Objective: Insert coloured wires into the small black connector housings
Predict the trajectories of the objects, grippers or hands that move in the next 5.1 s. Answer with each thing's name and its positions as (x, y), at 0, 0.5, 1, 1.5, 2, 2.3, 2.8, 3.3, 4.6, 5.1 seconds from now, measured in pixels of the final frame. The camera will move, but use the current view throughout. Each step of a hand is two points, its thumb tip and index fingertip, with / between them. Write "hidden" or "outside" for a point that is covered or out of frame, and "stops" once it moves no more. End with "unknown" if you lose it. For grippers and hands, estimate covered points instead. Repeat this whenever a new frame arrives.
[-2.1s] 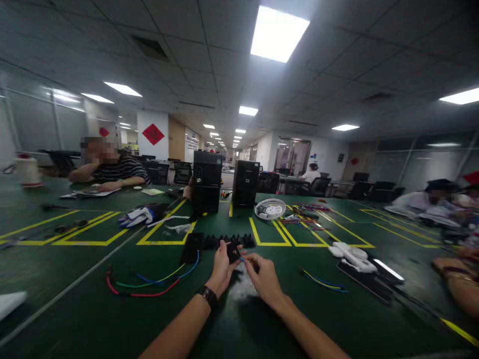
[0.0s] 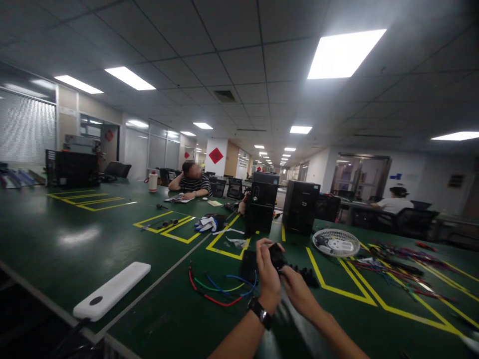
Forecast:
blue wire: outside outside outside outside outside (332, 296) (319, 299) (317, 301) (280, 284) (233, 292)
black connector housing: (276, 257) (323, 284) (323, 281) (391, 300) stops
black connector housing: (269, 268) (269, 268) (273, 264) (325, 285) (311, 289) (301, 279) (298, 275) (298, 274) (243, 241) (291, 278)
left hand: (266, 246)/(273, 245) (308, 270)/(306, 266) (270, 273)/(275, 263) (329, 295)/(325, 285) (321, 303)/(312, 282) (314, 290)/(299, 272) (306, 289)/(297, 266) (307, 283)/(299, 266) (236, 231)/(240, 232) (284, 260)/(284, 263)
right hand: (282, 276)/(273, 270) (329, 295)/(322, 272) (328, 293)/(319, 269) outside outside (338, 302)/(333, 305) (323, 304)/(319, 304) (321, 309)/(316, 311) (283, 293)/(277, 302) (289, 290)/(285, 262)

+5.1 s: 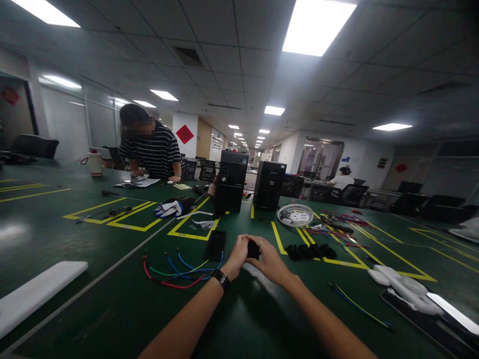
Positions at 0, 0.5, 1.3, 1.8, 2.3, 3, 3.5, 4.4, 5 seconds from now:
blue wire: (359, 309) (359, 309) (359, 309) (341, 295) (353, 290) (266, 255) (265, 260) (262, 259) (251, 257)
black connector housing: (253, 249) (237, 236) (232, 246) (232, 246) (232, 246) (232, 246) (232, 246) (232, 246) hidden
black connector housing: (293, 252) (293, 252) (258, 253) (257, 256) (256, 255) (254, 246) (259, 249) (256, 247) (246, 241)
left hand: (247, 235)/(248, 237) (241, 233)/(241, 226) (254, 245)/(261, 249) (253, 245)/(259, 246) (250, 245)/(256, 246) (249, 242)/(252, 240) (254, 243)/(258, 238) (267, 254)/(256, 234) (247, 233)/(250, 231)
right hand: (250, 260)/(248, 236) (240, 243)/(239, 229) (259, 251)/(258, 241) (344, 296)/(339, 295) (350, 277)/(348, 279) (265, 256)/(266, 261) (265, 256)/(267, 263) (261, 260)/(262, 262) (263, 266)/(256, 271)

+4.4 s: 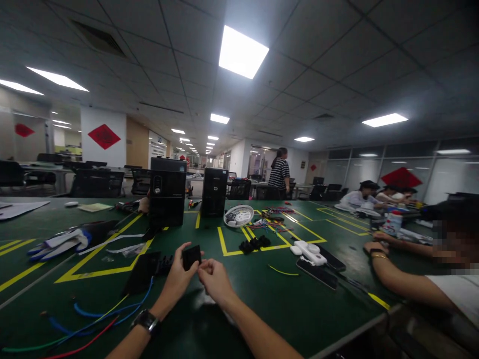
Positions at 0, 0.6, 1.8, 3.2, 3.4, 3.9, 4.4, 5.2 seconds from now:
blue wire: (201, 267) (191, 268) (64, 336) stops
short yellow-green wire: (283, 272) (283, 272) (283, 272) (283, 272) (283, 272) (283, 272) (270, 272) (200, 270)
black connector housing: (192, 257) (180, 254) (189, 254) (181, 263) stops
black connector housing: hidden hidden (246, 245) (246, 245) (246, 245) (210, 256) (200, 268) (192, 264)
left hand: (201, 260)/(191, 243) (178, 245)/(184, 242) (184, 245)/(186, 246) (165, 269)/(171, 262) (178, 258)/(183, 252) (199, 254)/(206, 260) (195, 252)/(202, 259) (186, 251)/(192, 253)
right hand: (196, 269)/(198, 271) (199, 274)/(192, 283) (188, 276)/(195, 257) (187, 269)/(192, 246) (220, 249)/(225, 236) (207, 259)/(206, 248) (270, 269)/(270, 271) (201, 269)/(201, 273)

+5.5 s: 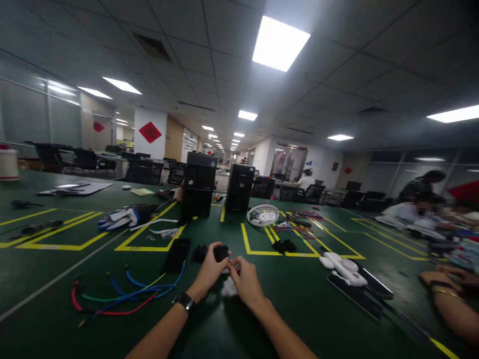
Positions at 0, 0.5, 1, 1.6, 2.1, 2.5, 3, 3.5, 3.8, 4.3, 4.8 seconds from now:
red wire: (107, 313) (107, 313) (107, 313) (107, 313) (107, 313) (140, 306) (128, 341) (273, 300) (287, 312) (260, 295) (272, 270)
long green wire with yellow end: (116, 299) (116, 299) (116, 299) (116, 299) (116, 299) (143, 289) (146, 336) (327, 309) (314, 306) (322, 310) (322, 310)
blue wire: (153, 297) (153, 297) (153, 297) (153, 297) (153, 297) (156, 292) (238, 298) (277, 305) (301, 310) (342, 317) (342, 317)
blue wire: (123, 297) (123, 297) (123, 297) (123, 297) (123, 297) (130, 299) hidden hidden hidden (339, 304) (339, 304)
short yellow-green wire: (230, 264) (223, 268) (203, 278) (145, 286) (146, 284) (147, 283) hidden hidden hidden (332, 301) hidden
black connector housing: (221, 253) (220, 255) (158, 234) (235, 253) (225, 251) stops
black connector housing: (279, 246) (279, 246) (279, 246) (279, 246) (279, 246) (279, 246) (279, 246) (279, 246) (280, 247) (278, 249) (211, 252)
left hand: (230, 257)/(223, 244) (219, 242)/(220, 241) (142, 230)/(157, 216) (218, 237)/(218, 237) (190, 246)/(193, 237) (133, 303)/(144, 277) (188, 338)/(190, 307) (329, 289)/(316, 266) (289, 246)/(282, 235) (284, 253)/(281, 245) (226, 257)/(213, 246)
right hand: (230, 265)/(229, 268) (228, 272)/(222, 279) (202, 280)/(197, 291) (234, 263)/(232, 244) (227, 255)/(227, 234) (168, 305)/(169, 267) (195, 324)/(197, 317) (339, 310)/(329, 297) (330, 316)/(311, 292) (266, 298)/(265, 295) (272, 266)/(270, 269)

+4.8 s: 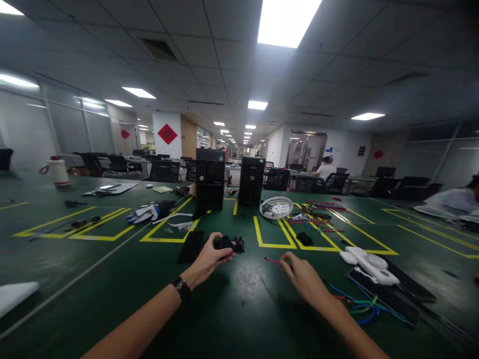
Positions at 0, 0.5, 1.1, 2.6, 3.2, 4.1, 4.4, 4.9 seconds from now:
red wire: (284, 263) (238, 264) (238, 271) (194, 316) (196, 295) stops
long green wire with yellow end: (352, 300) (352, 300) (352, 300) (352, 300) (352, 300) (352, 300) (352, 300) (341, 313)
black connector housing: (305, 239) (305, 239) (305, 239) (305, 239) (305, 239) (291, 240) (241, 266) (262, 271)
black connector housing: (223, 244) (211, 238) (213, 241) (162, 198) (252, 242) stops
left hand: (235, 249)/(223, 238) (218, 249)/(212, 231) (219, 244)/(214, 232) (154, 189)/(166, 189) (248, 232)/(251, 235) (200, 261)/(202, 244) (242, 255)/(246, 254) (265, 257)/(266, 258)
right hand: (284, 260)/(283, 263) (234, 261)/(232, 256) (233, 264)/(230, 260) (178, 286)/(179, 281) (254, 252)/(253, 233) (288, 235)/(291, 231) (247, 278)/(250, 256) (348, 304)/(338, 292)

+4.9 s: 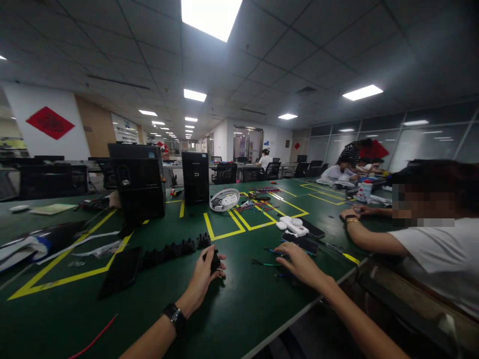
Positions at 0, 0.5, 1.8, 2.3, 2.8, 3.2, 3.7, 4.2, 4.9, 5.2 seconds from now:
long green wire with yellow end: (275, 265) (236, 261) (223, 275) (185, 258) (208, 288) (60, 318) stops
black connector housing: (214, 261) (198, 254) (193, 248) (163, 248) (83, 222) (158, 240) (221, 232) hidden hidden hidden
left hand: (213, 247)/(216, 247) (190, 242)/(195, 243) (188, 241)/(193, 239) (144, 238)/(163, 231) (39, 218)/(85, 200) (151, 221)/(161, 220) (197, 245)/(197, 238) (202, 247)/(205, 240) (189, 245)/(181, 239) (227, 235)/(228, 224)
right hand: (279, 257)/(273, 251) (212, 252)/(213, 256) (199, 258)/(200, 269) (183, 254)/(173, 267) (158, 274)/(154, 288) (173, 252)/(175, 223) (221, 240)/(216, 224) (253, 223)/(249, 217) (241, 227)/(235, 215) (290, 238)/(282, 234)

